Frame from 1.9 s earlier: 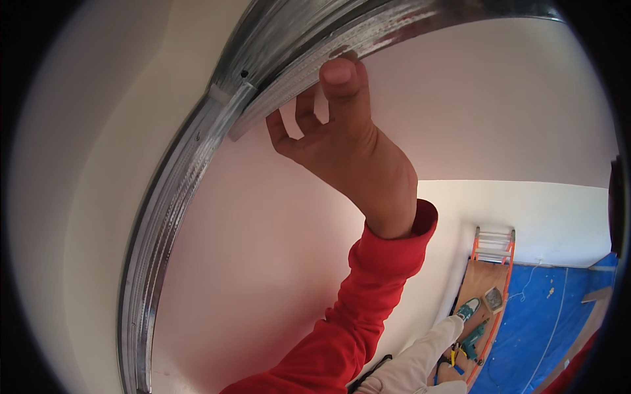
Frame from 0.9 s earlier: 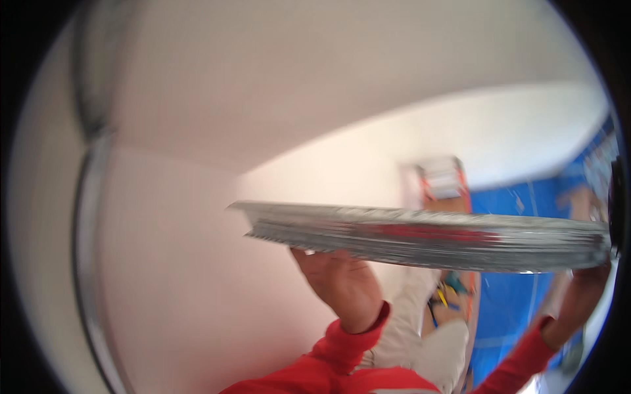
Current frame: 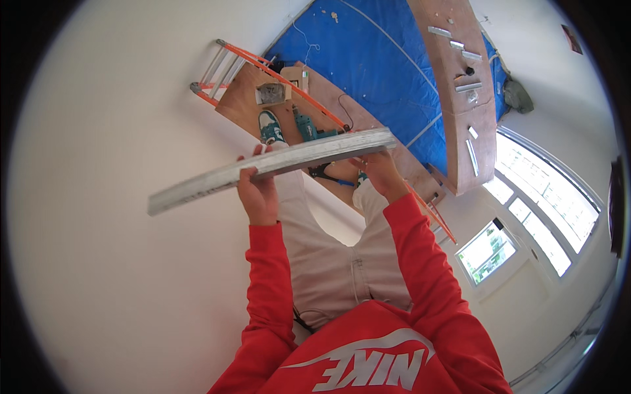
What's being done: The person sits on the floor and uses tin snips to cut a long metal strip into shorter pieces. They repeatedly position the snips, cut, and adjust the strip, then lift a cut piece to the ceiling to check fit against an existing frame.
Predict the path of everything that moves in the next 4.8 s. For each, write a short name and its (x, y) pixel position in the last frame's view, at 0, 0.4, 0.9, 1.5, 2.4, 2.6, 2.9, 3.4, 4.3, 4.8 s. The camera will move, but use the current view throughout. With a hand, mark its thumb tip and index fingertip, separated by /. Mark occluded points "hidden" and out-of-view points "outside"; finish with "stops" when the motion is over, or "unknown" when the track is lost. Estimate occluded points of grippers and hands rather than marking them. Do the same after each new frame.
long silver metal channel strip: (276, 163) (228, 153) (217, 175) (221, 174) (258, 141) (271, 133) (282, 126) (375, 171) (310, 158) (280, 85)
yellow and black tin snips: (321, 158) (321, 158) (321, 158) (324, 161) (328, 179) (351, 178) (369, 200) (392, 239) (422, 252) (414, 187)
left hand: (248, 164)/(244, 153) (209, 152)/(210, 140) (201, 179)/(195, 174) (198, 180)/(196, 177) (262, 134)/(250, 137) (259, 127)/(255, 129) (244, 131)/(256, 125) (335, 180)/(350, 175) (278, 158)/(283, 150) (256, 81)/(265, 75)
right hand: (363, 143)/(356, 135) (346, 172)/(348, 164) (329, 162)/(331, 146) (327, 157)/(328, 145) (337, 187)/(344, 188) (357, 210)/(359, 202) (370, 249)/(371, 244) (381, 290)/(386, 282) (413, 297)/(406, 253) (401, 219)/(402, 182)

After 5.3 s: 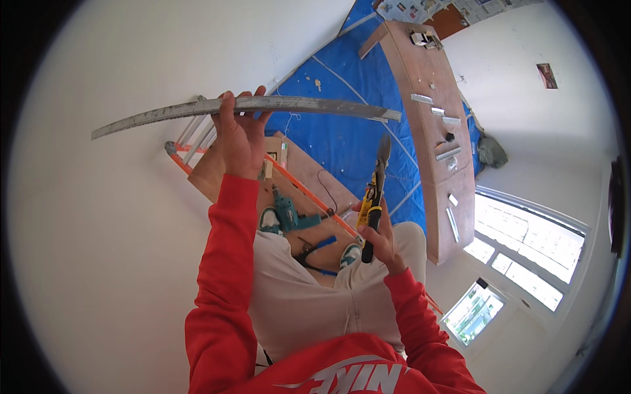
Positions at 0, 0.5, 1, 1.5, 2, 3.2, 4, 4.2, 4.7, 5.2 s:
long silver metal channel strip: (246, 103) (229, 116) (240, 131) (246, 142) (273, 145) (255, 131) (244, 126) (260, 131) (230, 127) (235, 125)
yellow and black tin snips: (375, 197) (349, 166) (342, 170) (337, 181) (354, 186) (349, 177) (343, 173) (343, 173) (325, 197) (335, 217)
left hand: (225, 95)/(230, 97) (192, 115)/(201, 113) (200, 127)/(205, 133) (207, 148)/(190, 122) (228, 156)/(209, 117) (228, 133)/(211, 117) (220, 117)/(219, 122) (242, 116)/(244, 116) (228, 112)/(234, 104) (227, 108)/(231, 103)
right hand: (360, 228)/(367, 191) (338, 204)/(343, 162) (335, 211)/(341, 167) (324, 211)/(337, 169) (336, 211)/(354, 172) (337, 210)/(339, 185) (333, 209)/(334, 192) (334, 204)/(336, 188) (330, 229)/(324, 191) (356, 250)/(332, 219)

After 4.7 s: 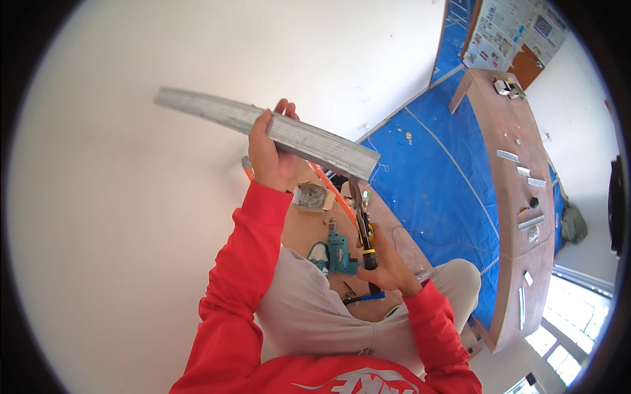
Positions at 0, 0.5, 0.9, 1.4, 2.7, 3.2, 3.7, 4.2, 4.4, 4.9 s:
long silver metal channel strip: (268, 126) (263, 118) (278, 120) (306, 123) (320, 134) (335, 139) (333, 137) (356, 142) (357, 141) (353, 139)
yellow and black tin snips: (364, 229) (372, 257) (368, 273) (368, 278) (368, 280) (376, 285) (378, 284) (371, 287) (369, 284) (373, 277)
left hand: (266, 110)/(276, 106) (251, 97)/(264, 99) (263, 97)/(279, 103) (296, 97)/(312, 106) (319, 111)/(330, 116) (345, 124)/(344, 131) (333, 113)/(344, 123) (372, 145)/(353, 140) (374, 145)/(349, 142) (374, 142)/(343, 139)
right hand: (360, 267)/(365, 222) (385, 302)/(370, 259) (382, 314)/(364, 274) (383, 317)/(362, 279) (383, 318)/(361, 285) (400, 320)/(373, 299) (399, 322)/(378, 303) (387, 319)/(372, 290) (385, 315)/(373, 286) (387, 308)/(379, 274)

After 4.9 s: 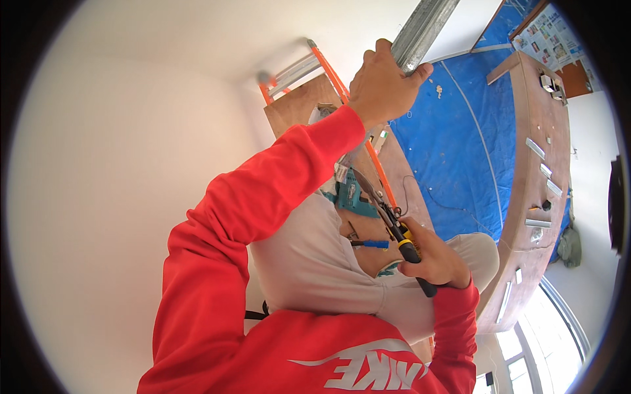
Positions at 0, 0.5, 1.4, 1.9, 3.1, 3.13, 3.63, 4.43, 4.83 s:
long silver metal channel strip: (404, 61) (403, 63) (404, 64) (377, 56) (407, 53) (408, 52) (387, 56) (363, 30) (362, 38)
yellow and black tin snips: (393, 227) (391, 224) (398, 225) (398, 226) (388, 260) (382, 260) (408, 231) (392, 223) (400, 212)
left hand: (431, 70)/(390, 59) (429, 69)/(389, 60) (430, 60)/(415, 71) (393, 30)/(402, 53) (434, 48)/(424, 59) (437, 46)/(429, 56) (406, 29)/(412, 43) (391, 19)/(362, 27) (364, 6)/(368, 23)
right hand: (402, 269)/(399, 224) (402, 267)/(399, 223) (411, 266)/(400, 231) (412, 272)/(401, 227) (418, 288)/(386, 261) (415, 289)/(384, 260) (421, 280)/(394, 241) (389, 257)/(403, 210) (399, 247)/(408, 214)

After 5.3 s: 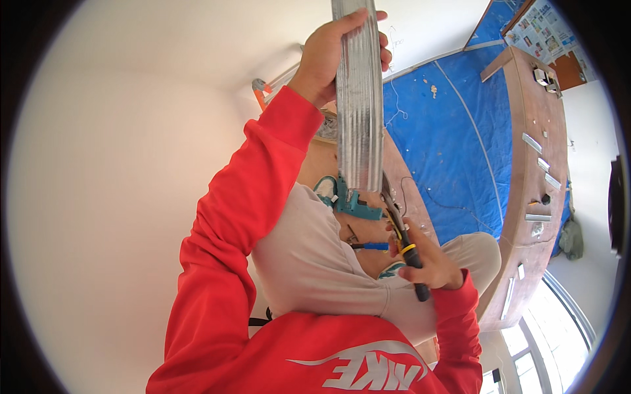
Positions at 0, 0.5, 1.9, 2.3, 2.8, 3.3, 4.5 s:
long silver metal channel strip: (358, 49) (370, 54) (411, 123) (414, 122) (414, 122) (417, 128) (410, 129)
yellow and black tin snips: (400, 234) (400, 244) (386, 263) (388, 262) (388, 261) (390, 262) (375, 259)
left hand: (357, 8)/(380, 17) (373, 9)/(413, 30) (446, 51)/(468, 86) (446, 51)/(469, 84) (446, 52)/(470, 86) (452, 66)/(472, 99) (442, 87)/(453, 113)
right hand: (401, 275)/(391, 224) (413, 289)/(389, 239) (396, 298)/(373, 241) (396, 302)/(377, 249) (398, 299)/(374, 242) (398, 303)/(378, 242) (380, 299)/(374, 271)

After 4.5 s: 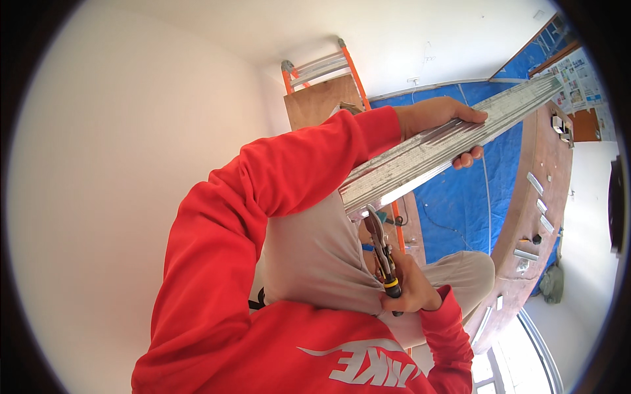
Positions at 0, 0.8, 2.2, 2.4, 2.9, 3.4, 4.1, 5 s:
long silver metal channel strip: (444, 144) (439, 129) (386, 45) (391, 47) (392, 44) (394, 42) (386, 32) (416, 52)
yellow and black tin snips: (384, 258) (389, 251) (406, 226) (406, 225) (412, 224) (416, 221) (415, 214) (426, 232)
left hand: (481, 115)/(484, 140) (479, 105)/(471, 125) (408, 12)/(397, 20) (413, 15)/(403, 22) (417, 15)/(403, 20) (417, 15)/(404, 22) (408, 10)/(393, 15) (446, 39)/(434, 42)
right hand: (382, 298)/(380, 269) (395, 293)/(388, 255) (390, 262)/(399, 221) (390, 260)/(400, 218) (395, 259)/(402, 218) (397, 255)/(407, 220) (396, 241)/(407, 220) (421, 269)/(428, 228)

